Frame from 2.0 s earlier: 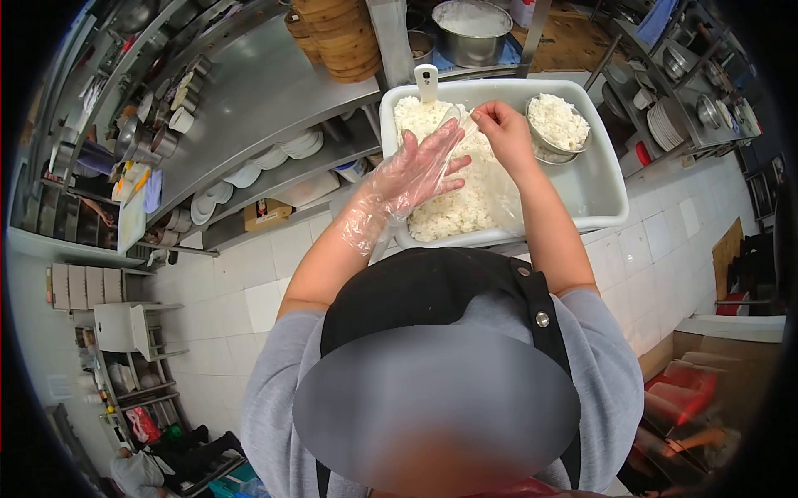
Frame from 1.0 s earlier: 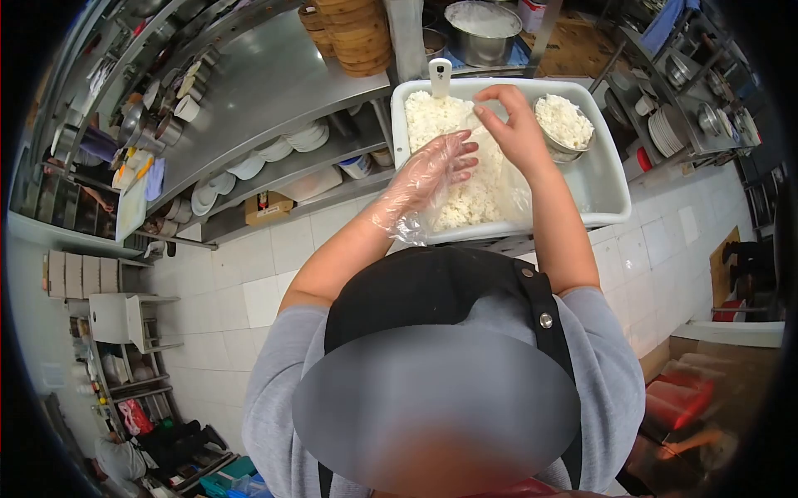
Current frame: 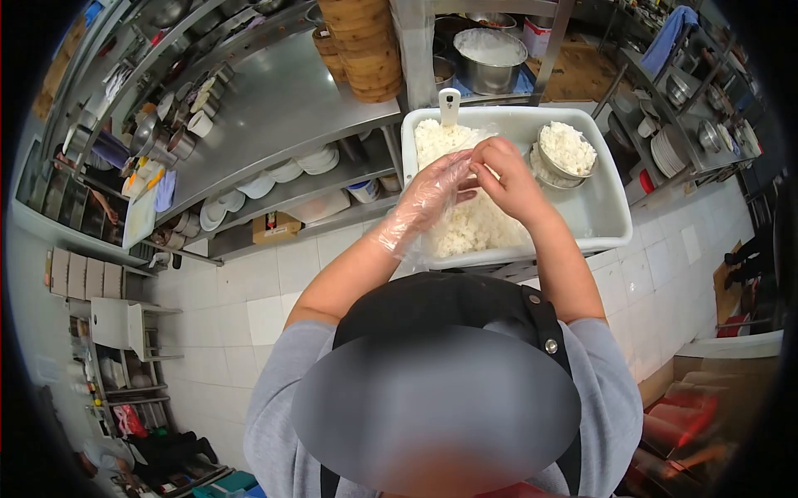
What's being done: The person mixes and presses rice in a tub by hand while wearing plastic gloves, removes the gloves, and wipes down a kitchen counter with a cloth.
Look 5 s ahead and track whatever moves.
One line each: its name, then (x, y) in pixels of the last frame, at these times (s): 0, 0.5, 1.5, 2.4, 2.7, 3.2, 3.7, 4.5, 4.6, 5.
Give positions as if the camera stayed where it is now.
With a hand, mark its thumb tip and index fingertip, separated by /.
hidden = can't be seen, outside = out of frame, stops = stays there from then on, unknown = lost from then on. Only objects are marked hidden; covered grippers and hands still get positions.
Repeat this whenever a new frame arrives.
clear plastic glove: (428, 199) (434, 190) (437, 160) (416, 161) (451, 186) (445, 184) (449, 194) (456, 212) (457, 209) (495, 172)
left hand: (465, 161)/(472, 153) (444, 151)/(468, 142) (418, 131)/(458, 121) (380, 135)/(428, 121) (433, 164)/(485, 172) (428, 163)/(479, 167) (442, 177)/(470, 171) (488, 205)/(501, 195) (483, 216)/(487, 200) (436, 201)/(460, 164)
right hand: (476, 168)/(478, 166) (502, 137)/(504, 136) (534, 125)/(507, 128) (553, 128)/(545, 128) (499, 138)/(485, 130) (474, 167)/(473, 134) (505, 143)/(499, 137) (479, 182)/(476, 178) (480, 180)/(489, 184) (537, 117)/(544, 139)

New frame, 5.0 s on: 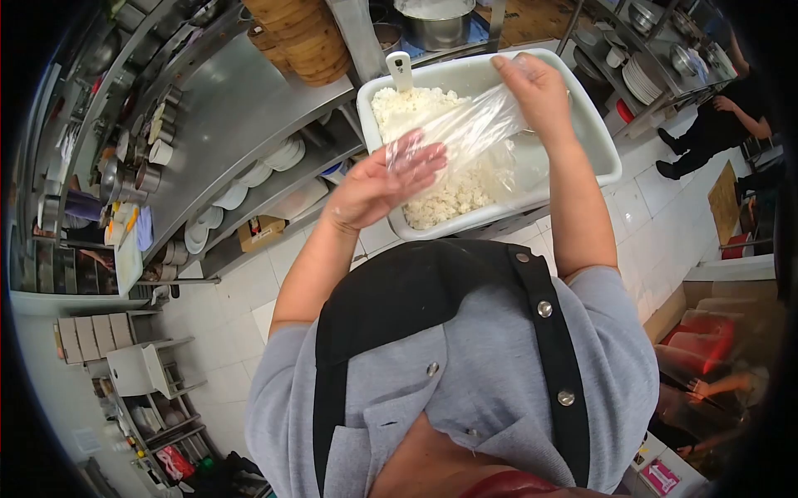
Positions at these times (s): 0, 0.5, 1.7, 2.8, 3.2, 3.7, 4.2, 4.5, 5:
clear plastic glove: (461, 131) (427, 116) (458, 149) (396, 84) (400, 91) (413, 95) hidden hidden hidden
left hand: (401, 177)/(421, 131) (393, 137)/(383, 134) (446, 150)/(454, 130) (383, 91)/(378, 65) (382, 92)/(379, 91) (385, 92)/(371, 88) (403, 68)/(392, 61) (444, 87)/(438, 76) (432, 142)/(434, 130)
right hand: (496, 63)/(508, 86) (483, 128)/(511, 79) (483, 179)/(488, 114) (414, 82)/(403, 76) (430, 91)/(419, 90) (440, 85)/(432, 78) (414, 110)/(413, 90) (440, 129)/(443, 123) (503, 161)/(501, 155)

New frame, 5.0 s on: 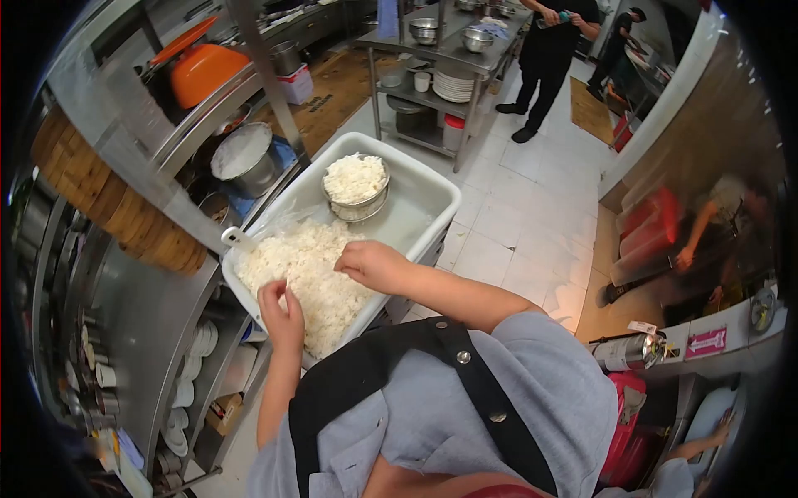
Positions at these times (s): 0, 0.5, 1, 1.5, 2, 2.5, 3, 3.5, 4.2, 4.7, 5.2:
purple cloth: (131, 449) (131, 449) (131, 449) (131, 449) (131, 449) (131, 449) (131, 449) (137, 457) (133, 440) (135, 432) (133, 433)
left hand: (287, 291)/(282, 282) (284, 313)/(279, 306) (280, 373)/(276, 368) (247, 468)/(240, 467) outside outside outside outside outside (138, 432)/(132, 425) (142, 442)/(133, 435)
right hand: (344, 274)/(340, 269) (337, 278)/(338, 275) (266, 268)/(260, 260) unknown

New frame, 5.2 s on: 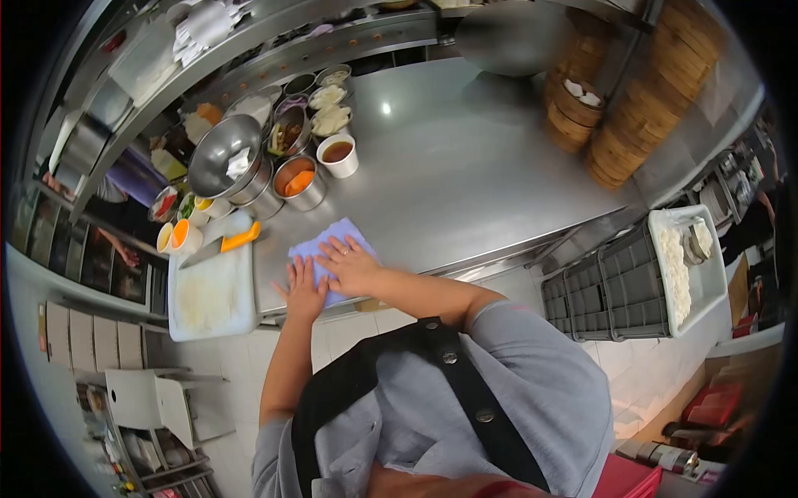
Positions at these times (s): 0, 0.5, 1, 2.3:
purple cloth: (333, 260) (548, 190) (358, 228) (277, 266)
left hand: (325, 278)/(308, 257) (307, 283)/(285, 263) (305, 282)/(280, 261) (283, 372)/(285, 365)
right hand: (330, 277)/(321, 252) (531, 191)/(551, 182) (343, 252)/(349, 219) (263, 290)/(261, 261)

